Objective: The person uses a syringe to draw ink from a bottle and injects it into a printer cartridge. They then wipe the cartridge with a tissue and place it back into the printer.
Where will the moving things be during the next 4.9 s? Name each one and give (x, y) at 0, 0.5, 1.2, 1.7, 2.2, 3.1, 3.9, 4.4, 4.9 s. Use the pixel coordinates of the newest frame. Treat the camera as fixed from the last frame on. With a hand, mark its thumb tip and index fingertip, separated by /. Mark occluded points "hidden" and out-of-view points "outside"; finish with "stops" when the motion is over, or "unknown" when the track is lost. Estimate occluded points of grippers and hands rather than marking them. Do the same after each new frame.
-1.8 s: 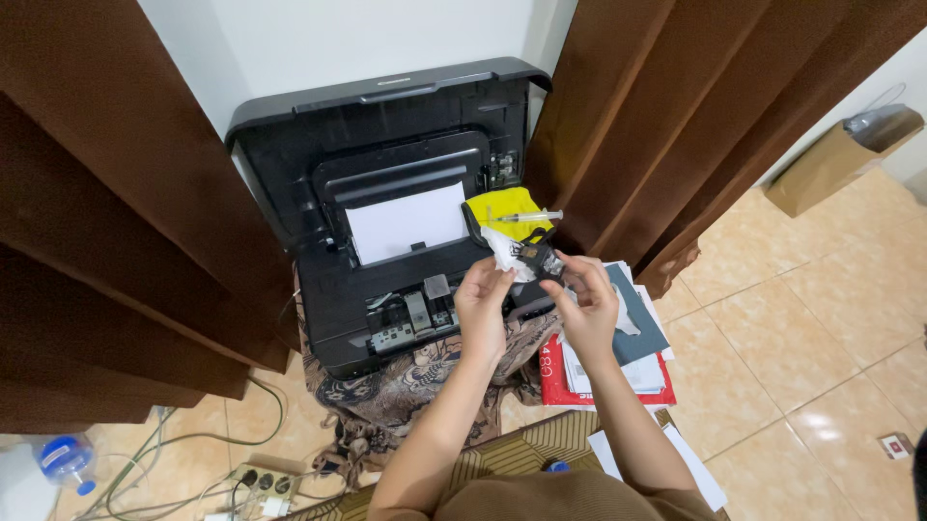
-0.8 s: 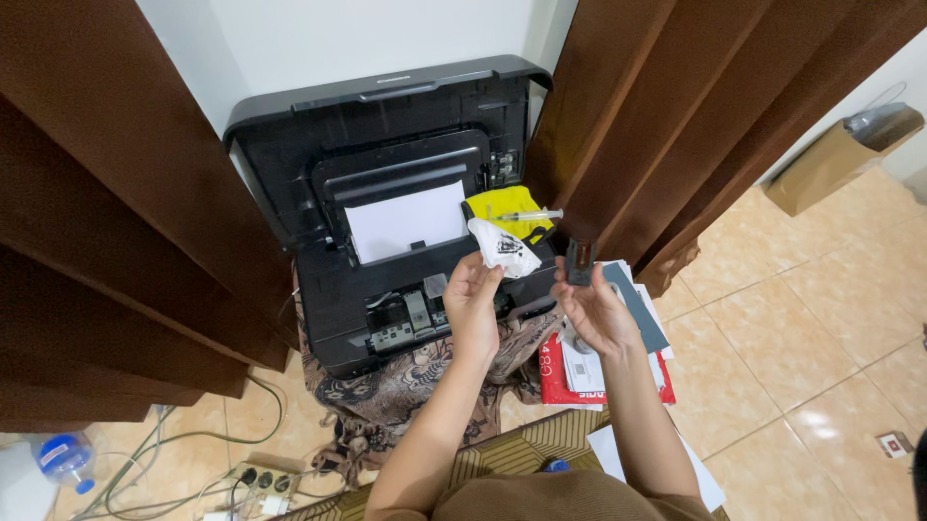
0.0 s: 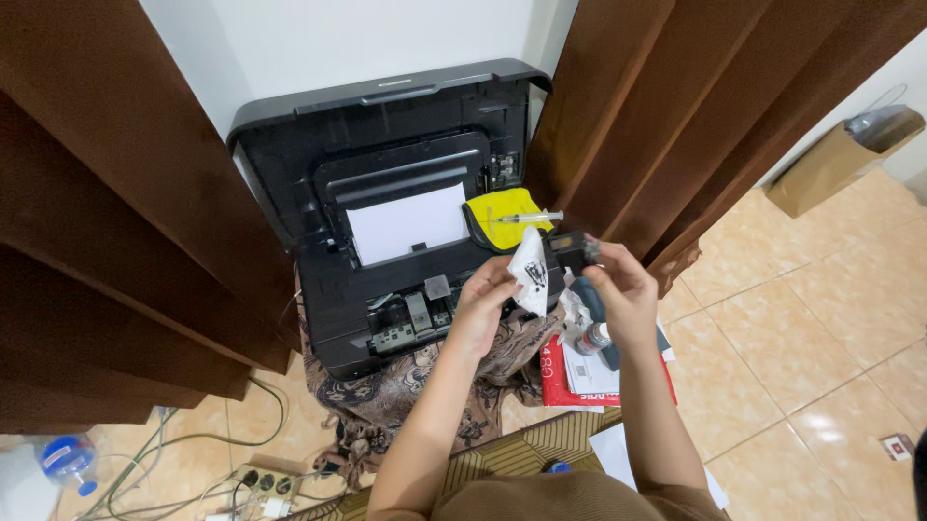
black ink cartridge: (574, 250) (557, 255) (557, 258) (570, 257) (567, 279) (551, 273) (600, 259) (575, 272) (553, 275)
ink-stained white tissue: (530, 272) (526, 281) (520, 278) (537, 305) (527, 297) (524, 292) (530, 273) (535, 262) (522, 259)
left hand: (517, 286)/(520, 265) (521, 290)/(525, 270) (510, 289)/(515, 268) (516, 310)/(530, 290) (520, 295)/(518, 284) (518, 290)/(513, 279) (514, 286)/(511, 272) (519, 280)/(515, 269) (512, 279)/(507, 266)
right hand: (589, 273)/(591, 250) (566, 278)/(573, 251) (573, 282)/(574, 260) (592, 263)/(568, 256) (584, 297)/(578, 271) (562, 297)/(566, 265) (621, 266)/(589, 255) (593, 282)/(581, 269) (561, 298)/(568, 274)

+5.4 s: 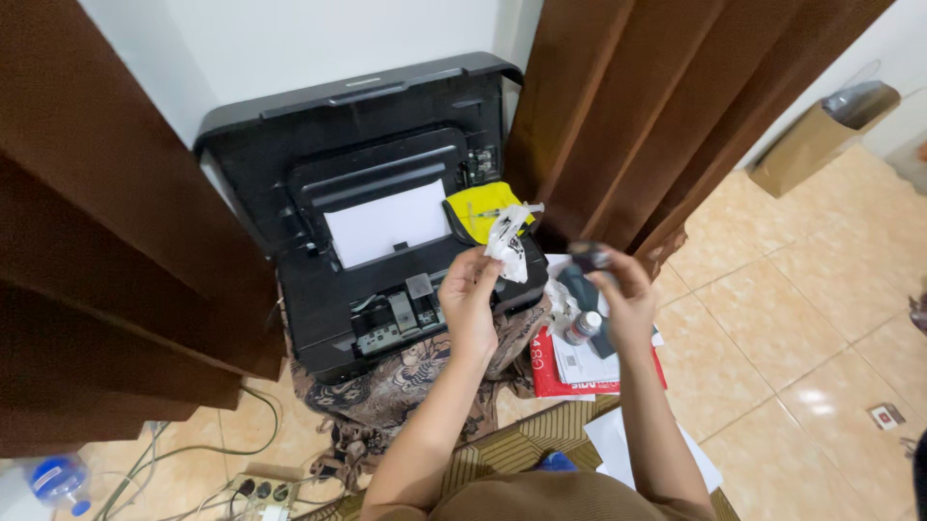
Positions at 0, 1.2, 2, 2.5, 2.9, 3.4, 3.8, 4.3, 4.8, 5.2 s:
black ink cartridge: (588, 256) (712, 328) (665, 316) (665, 313) (678, 318) (679, 316) (673, 314) (650, 293) (531, 224) (480, 226)
ink-stained white tissue: (508, 242) (552, 283) (556, 291) (557, 292) (559, 293) (553, 288) (550, 294) stops
left hand: (499, 263)/(494, 252) (570, 299)/(563, 291) (567, 303)/(567, 298) (565, 307)/(554, 287) (556, 297)/(549, 283) (575, 308)/(567, 291) (572, 315)/(568, 295) (596, 289)/(598, 278) (497, 235)/(498, 225) (445, 226)/(446, 222)
right hand: (594, 278)/(602, 257) (731, 337)/(731, 331) (687, 322)/(681, 314) (686, 319)/(680, 312) (700, 324)/(695, 317) (702, 323)/(695, 315) (696, 320)/(689, 313) (671, 300)/(666, 293) (557, 223)/(553, 224) (492, 218)/(492, 222)

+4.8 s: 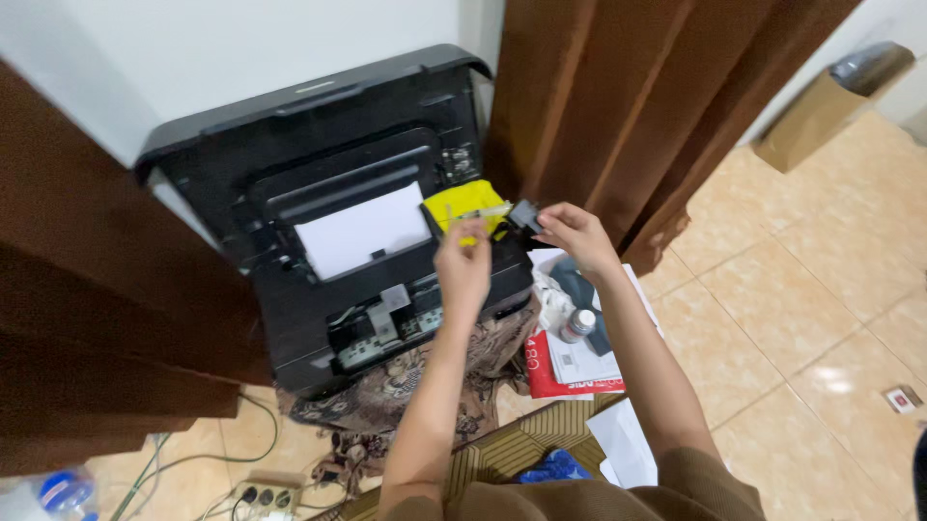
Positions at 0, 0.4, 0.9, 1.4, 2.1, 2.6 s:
black ink cartridge: (524, 217) (473, 222) (473, 226) (474, 230) (471, 237) (470, 242)
left hand: (482, 234)/(482, 224) (430, 226)/(432, 222) (435, 229)/(436, 222) (438, 229)/(439, 221) (497, 216)/(497, 207) (628, 288)/(618, 288)
right hand: (546, 218)/(542, 219) (481, 215)/(481, 219) (477, 220)/(482, 218) (478, 223)/(481, 211) (556, 196)/(549, 187) (649, 278)/(652, 266)

